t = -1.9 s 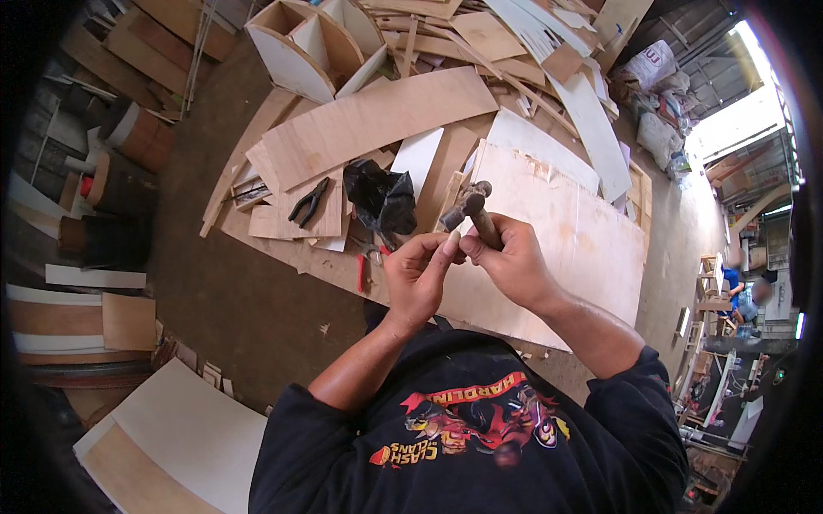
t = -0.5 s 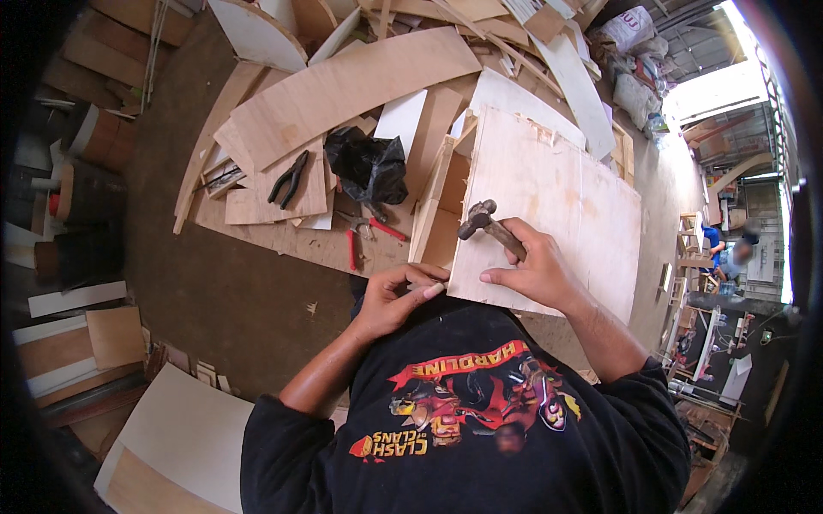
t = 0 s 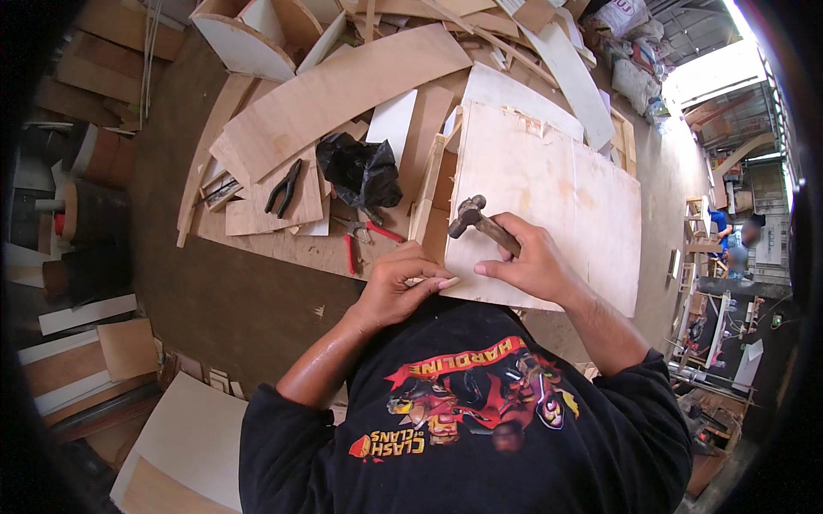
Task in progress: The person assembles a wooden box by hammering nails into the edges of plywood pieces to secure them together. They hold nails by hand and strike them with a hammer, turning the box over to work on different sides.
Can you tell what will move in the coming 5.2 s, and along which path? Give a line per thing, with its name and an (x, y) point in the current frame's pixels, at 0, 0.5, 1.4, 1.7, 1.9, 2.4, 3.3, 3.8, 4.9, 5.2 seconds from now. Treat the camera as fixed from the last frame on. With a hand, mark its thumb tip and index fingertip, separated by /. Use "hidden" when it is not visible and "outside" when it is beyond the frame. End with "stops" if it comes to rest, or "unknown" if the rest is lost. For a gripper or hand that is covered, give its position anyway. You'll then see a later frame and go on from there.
ball-peen hammer with wooden handle: (486, 225) (484, 227) (485, 282) (483, 285) (481, 289) (508, 260) (496, 279) (491, 283) (482, 293) (486, 287)
left hand: (445, 281)/(444, 276) (440, 285)/(439, 280) (441, 292)/(441, 285) (440, 293)/(440, 284) (436, 294)/(438, 284) (443, 303)/(434, 273) stops
right hand: (480, 269)/(489, 234) (477, 269)/(485, 231) (507, 300)/(490, 267) (507, 302)/(490, 269) (508, 304)/(491, 270) (522, 283)/(511, 250) (512, 298)/(505, 271) stops

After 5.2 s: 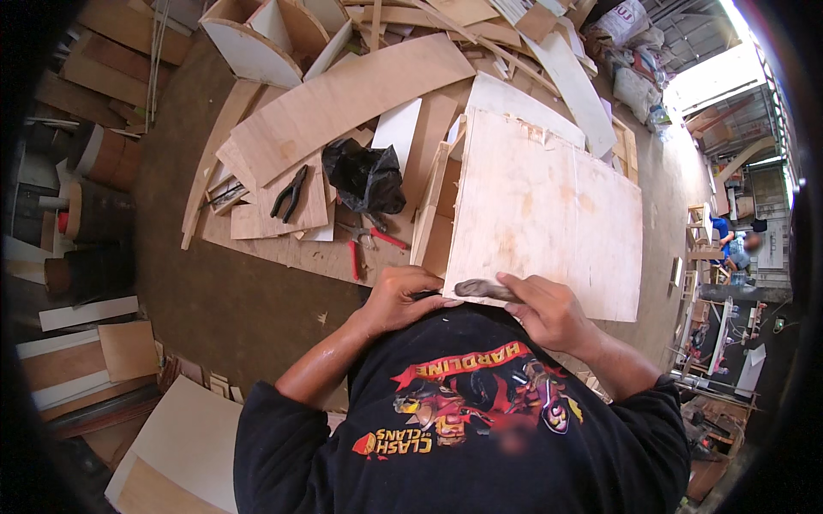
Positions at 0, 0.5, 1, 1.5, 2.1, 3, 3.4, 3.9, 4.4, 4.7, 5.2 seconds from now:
left hand: (448, 301)/(441, 288) (448, 299)/(452, 262) (434, 300)/(456, 274) stops

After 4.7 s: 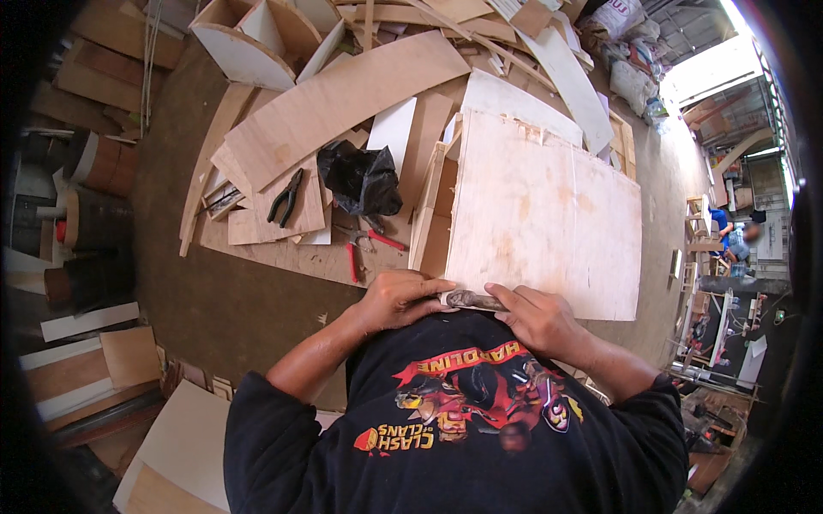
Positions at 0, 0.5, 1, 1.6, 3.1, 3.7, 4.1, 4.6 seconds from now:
ball-peen hammer with wooden handle: (473, 301) (486, 309) (477, 310) (541, 234) (536, 171) (541, 166) (542, 163) (546, 160)
left hand: (441, 308)/(454, 283) (442, 308)/(455, 282) (439, 308)/(453, 281) (442, 303)/(451, 272) (353, 182)/(351, 181) (349, 187)/(351, 178) (347, 171)/(347, 168) (351, 151)/(348, 164)
right hand: (505, 318)/(497, 285) (505, 320)/(494, 285) (503, 320)/(489, 287) (550, 255)/(550, 228) (541, 191)/(544, 174) (545, 186)/(547, 174) (545, 182)/(546, 170) (548, 181)/(551, 169)

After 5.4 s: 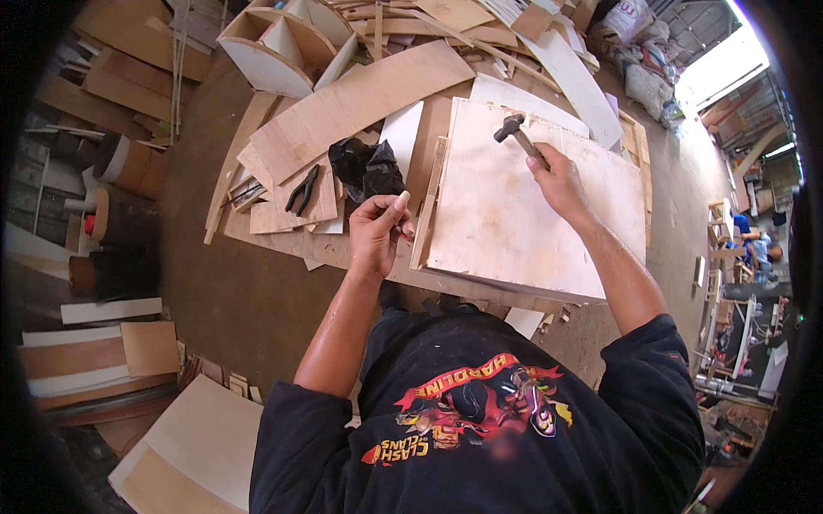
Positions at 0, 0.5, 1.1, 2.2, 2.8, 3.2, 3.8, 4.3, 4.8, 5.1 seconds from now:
ball-peen hammer with wooden handle: (522, 139) (502, 135) (500, 134) (498, 146) (497, 157) (506, 179) (508, 243) (503, 245) (501, 254) (501, 258)
small metal nail: (401, 199) (416, 231) (467, 254) (479, 258) (471, 261) (472, 262) (474, 266) stops
left hand: (402, 198)/(399, 201) (406, 230)/(403, 233) (463, 257)/(450, 238) (474, 263)/(473, 260) (466, 265)/(465, 266) (467, 267)/(466, 267) (474, 271)/(471, 270) (472, 270)/(468, 274) stops
right hand: (529, 159)/(531, 155) (514, 155)/(514, 151) (513, 154)/(513, 153) (513, 164)/(509, 158) (515, 177)/(508, 167) (530, 194)/(515, 173) (541, 247)/(520, 229) (538, 250)/(515, 230) (538, 256)/(515, 236) (538, 257)/(514, 235)

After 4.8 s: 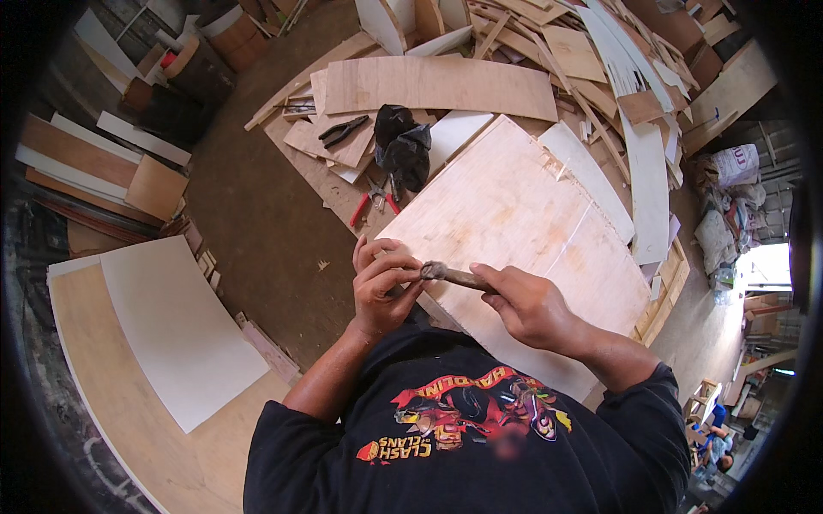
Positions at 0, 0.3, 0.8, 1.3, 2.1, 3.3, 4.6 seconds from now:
ball-peen hammer with wooden handle: (455, 276) (452, 279) (473, 267) (482, 264) (484, 264) (470, 274) (456, 280)
left hand: (426, 280)/(418, 278) (423, 282)/(417, 280) (424, 291)/(382, 227) (427, 284)/(400, 221) (436, 279)/(427, 272) (432, 292)/(399, 215) (429, 286)/(400, 223)
right hand: (489, 303)/(478, 268) (489, 303)/(476, 266) (499, 294)/(489, 258) (502, 290)/(494, 258) (501, 291)/(495, 262) (491, 301)/(483, 266) (489, 302)/(477, 267)

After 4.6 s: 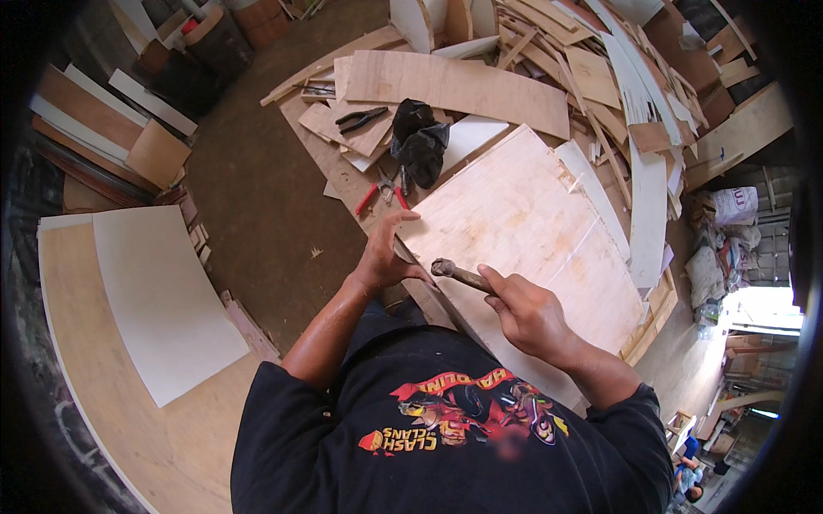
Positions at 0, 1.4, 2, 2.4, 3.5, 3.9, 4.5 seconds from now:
ball-peen hammer with wooden handle: (464, 276) (484, 265) (501, 252) (509, 251) (509, 307) (515, 320) (511, 345)
plywood box: (521, 254) (525, 258) (534, 268) (527, 269) (523, 284) (534, 287) (530, 273)
left hand: (432, 280)/(412, 214) (409, 241)/(413, 190) (406, 236)/(425, 253) (421, 232)/(443, 249) (443, 225)/(457, 181) (440, 252)/(443, 188) (405, 151)/(411, 146)
right hand: (493, 301)/(486, 266) (473, 319)/(501, 258) (477, 285)/(525, 252) (483, 274)/(532, 261) (488, 324)/(523, 325) (494, 325)/(533, 335) (490, 341)/(532, 355)

